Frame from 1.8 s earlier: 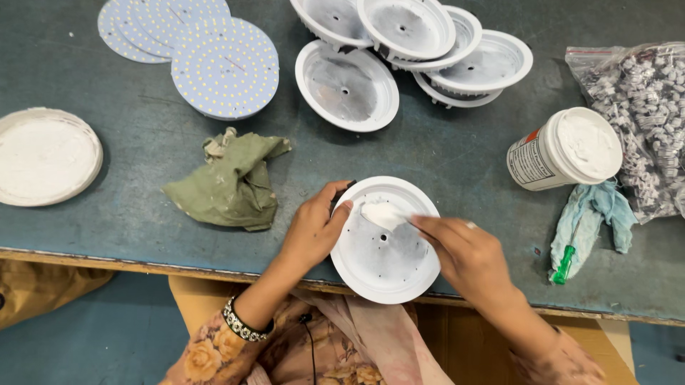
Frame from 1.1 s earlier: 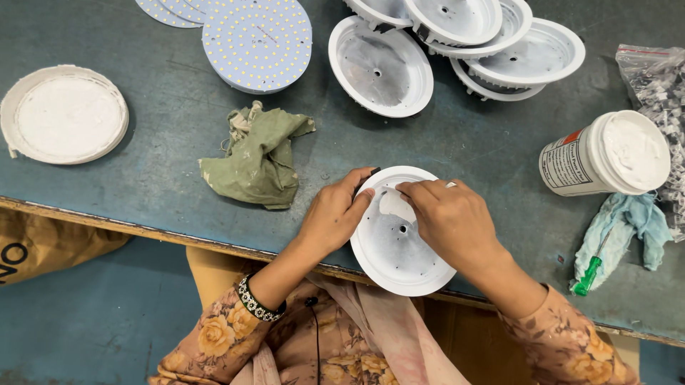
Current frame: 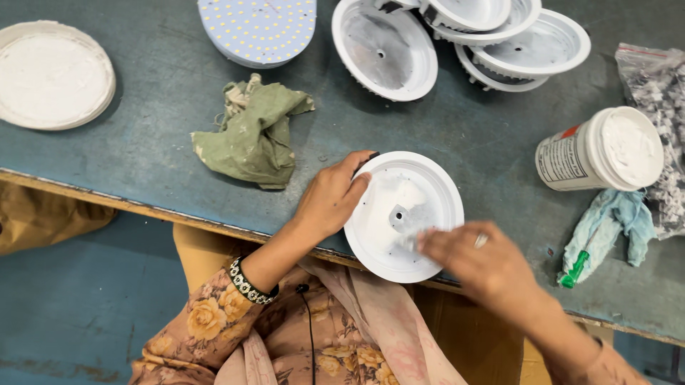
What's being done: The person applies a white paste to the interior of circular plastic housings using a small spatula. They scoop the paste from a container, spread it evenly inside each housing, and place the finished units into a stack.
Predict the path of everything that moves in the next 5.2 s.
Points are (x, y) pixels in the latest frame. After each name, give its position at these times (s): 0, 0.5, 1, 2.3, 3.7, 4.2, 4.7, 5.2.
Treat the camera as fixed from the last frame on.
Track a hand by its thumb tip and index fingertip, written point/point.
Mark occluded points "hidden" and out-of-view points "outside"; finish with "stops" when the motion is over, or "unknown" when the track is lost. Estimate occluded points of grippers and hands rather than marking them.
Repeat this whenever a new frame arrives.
white round plastic housing: (401, 216) (406, 215) (402, 215) (403, 243) (403, 184) stops
small flat metal spatula: (412, 242) (424, 209) (414, 191) (461, 206) (405, 159) (395, 158) (412, 158) (421, 180)
left hand: (366, 175)/(370, 154) (370, 174)/(373, 153) (368, 173)/(371, 152) (395, 190)/(392, 180) (370, 174)/(365, 145) (370, 174)/(365, 144) (369, 172)/(364, 143) (364, 171)/(360, 144)
right hand: (444, 253)/(421, 237) (450, 233)/(428, 214) (441, 208)/(421, 192) (481, 213)/(477, 199) (422, 171)/(414, 161) (413, 174)/(401, 160) (431, 172)/(424, 159) (437, 195)/(430, 182)

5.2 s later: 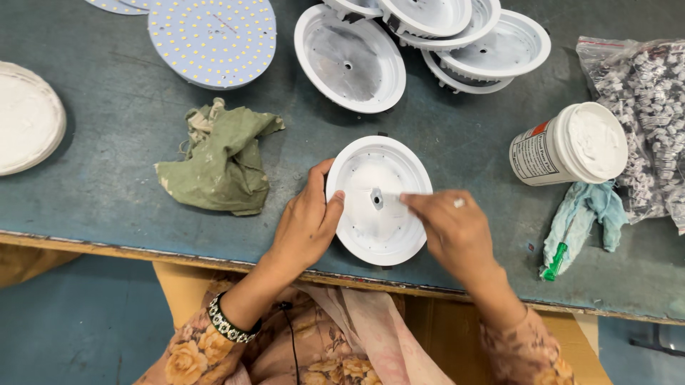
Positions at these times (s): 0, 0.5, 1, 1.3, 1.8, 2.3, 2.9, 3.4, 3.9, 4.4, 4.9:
white round plastic housing: (378, 200) (399, 202) stops
small flat metal spatula: (397, 198) (443, 195) (425, 207) (448, 202) (379, 230) (363, 243) (642, 141) (620, 153) (660, 111) (666, 130) (455, 179)
round LED board with metal back: (213, 37) (213, 37) (230, 39) (144, 13) (338, 216) (331, 204) (268, 191) (248, 209) (254, 210) (278, 214) (360, 224)
left hand: (339, 194)/(333, 165) (310, 133)/(278, 83) (270, 73)/outside outside (286, 219)/(324, 114) (283, 195)/(302, 120) (196, 192)/(245, 114) (182, 219)/(229, 132) (188, 215)/(235, 132) (208, 210)/(267, 132) (298, 207)/(348, 140)
right hand: (415, 211)/(407, 200) (463, 203)/(461, 192) (442, 213)/(434, 201) (471, 207)/(462, 192) (397, 250)/(394, 235) (392, 262)/(383, 254) (653, 156)/(653, 138) (647, 176)/(618, 160) (684, 131)/(680, 122) outside/(684, 133) (488, 195)/(486, 172)

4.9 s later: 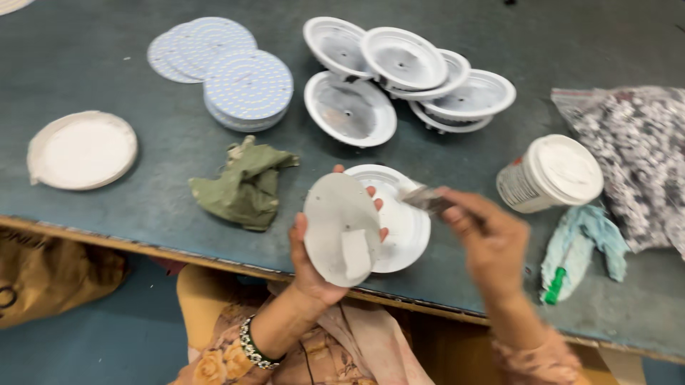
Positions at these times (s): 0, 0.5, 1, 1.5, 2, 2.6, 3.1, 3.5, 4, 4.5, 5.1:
small flat metal spatula: (426, 200) (345, 224) (364, 225) (378, 225) (367, 232) (339, 230) (330, 242) (323, 251) (314, 266) (310, 268) (327, 284)
round LED board with metal back: (341, 229) (331, 247) (339, 250) (349, 249) (344, 245) (334, 250) (324, 243) (321, 239) (314, 232) (314, 232) (303, 230)
left hand: (294, 215)/(339, 172) (294, 255)/(327, 181) (318, 273)/(336, 185) (360, 319)/(341, 191) (363, 311)/(329, 188) (324, 294)/(333, 190) (300, 273)/(327, 189) (291, 271)/(324, 190) (276, 262)/(319, 189) (255, 236)/(325, 192) (244, 228)/(306, 183)
right hand: (454, 211)/(451, 193) (357, 261)/(348, 239) (381, 236)/(372, 217) (399, 227)/(392, 213) (382, 236)/(374, 219) (359, 256)/(355, 235) (349, 264)/(344, 244) (342, 272)/(337, 252) (334, 285)/(328, 265) (337, 288)/(326, 275) (355, 305)/(342, 294)

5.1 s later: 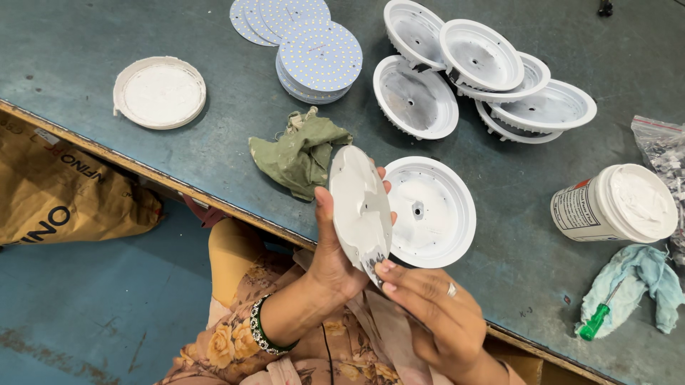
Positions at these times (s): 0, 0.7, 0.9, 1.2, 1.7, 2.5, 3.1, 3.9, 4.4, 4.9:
small flat metal spatula: (377, 268) (386, 231) (380, 268) (397, 218) (393, 211) (390, 198) (408, 223) (378, 216) (392, 208) (382, 248)
round LED board with metal back: (360, 211) (376, 222) (366, 215) (368, 219) (365, 222) (362, 223) (353, 222) (354, 220) (356, 219) (349, 205)
left hand: (309, 194)/(368, 166) (334, 227)/(391, 167) (323, 215)/(380, 161) (317, 215)/(387, 164) (317, 206)/(388, 169) (313, 215)/(380, 168) (308, 221)/(369, 164) (307, 210)/(372, 163) (310, 197)/(377, 166) (307, 189)/(357, 154)
right hand: (400, 296)/(393, 281) (418, 260)/(413, 242) (411, 285)/(402, 267) (435, 239)/(427, 222) (410, 235)/(406, 225) (415, 222)/(410, 208) (421, 242)/(415, 225) (407, 237)/(395, 230) (410, 226)/(407, 219) (412, 259)/(405, 249)

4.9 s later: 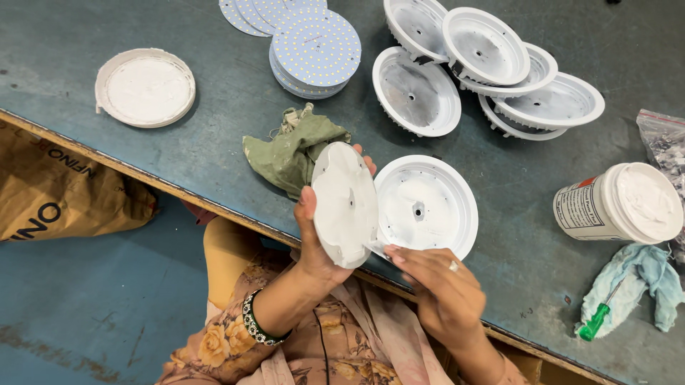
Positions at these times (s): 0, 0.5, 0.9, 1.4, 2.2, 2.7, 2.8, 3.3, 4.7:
small flat metal spatula: (379, 249) (375, 267) (376, 269) (371, 271) (373, 272) (369, 275) (368, 275) (376, 270) (375, 274)
round LED board with metal back: (345, 204) (345, 205) (348, 209) (338, 208) (330, 207) (330, 211) (329, 211) (338, 210) (333, 212)
left hand: (301, 188)/(354, 151) (312, 210)/(344, 145) (332, 232)/(346, 142) (322, 231)/(328, 143) (315, 238)/(312, 141) (324, 255)/(306, 140) (326, 261)/(307, 141) (353, 282)/(314, 148) (328, 263)/(311, 135)
right hand: (410, 260)/(402, 250) (407, 275)/(395, 261) (413, 279)/(401, 267) (404, 290)/(393, 278) (399, 290)/(394, 281) (402, 295)/(387, 287) (404, 294)/(387, 284) (408, 274)/(399, 263) (400, 295)/(393, 286)

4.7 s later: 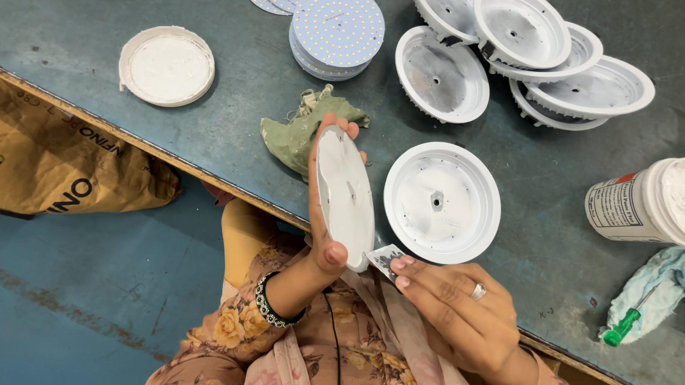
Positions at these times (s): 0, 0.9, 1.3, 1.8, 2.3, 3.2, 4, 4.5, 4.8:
white round plastic housing: (441, 202) (441, 202) (441, 202) (441, 202) (441, 202) (441, 202) (460, 207) outside outside
small flat metal spatula: (387, 262) (387, 261) (389, 256) (385, 257) (393, 241) (563, 239) (564, 241) (565, 241) (543, 256)
round LED board with metal back: (345, 198) (346, 193) (351, 197) (353, 196) (352, 192) (474, 202) (474, 202) outside outside
left hand: (337, 248)/(324, 119) (324, 214)/(335, 127) (331, 219)/(343, 129) (324, 212)/(345, 127) (296, 179)/(357, 131) (476, 257)/(494, 163) (415, 182)/(413, 170) outside outside
right hand: (413, 284)/(406, 275) (408, 287)/(404, 277) (417, 277)/(412, 269) (412, 280)/(410, 273) (421, 260)/(414, 255) (586, 252)/(585, 240) (587, 246)/(585, 240) (585, 245)/(583, 240) (562, 259)/(557, 247)

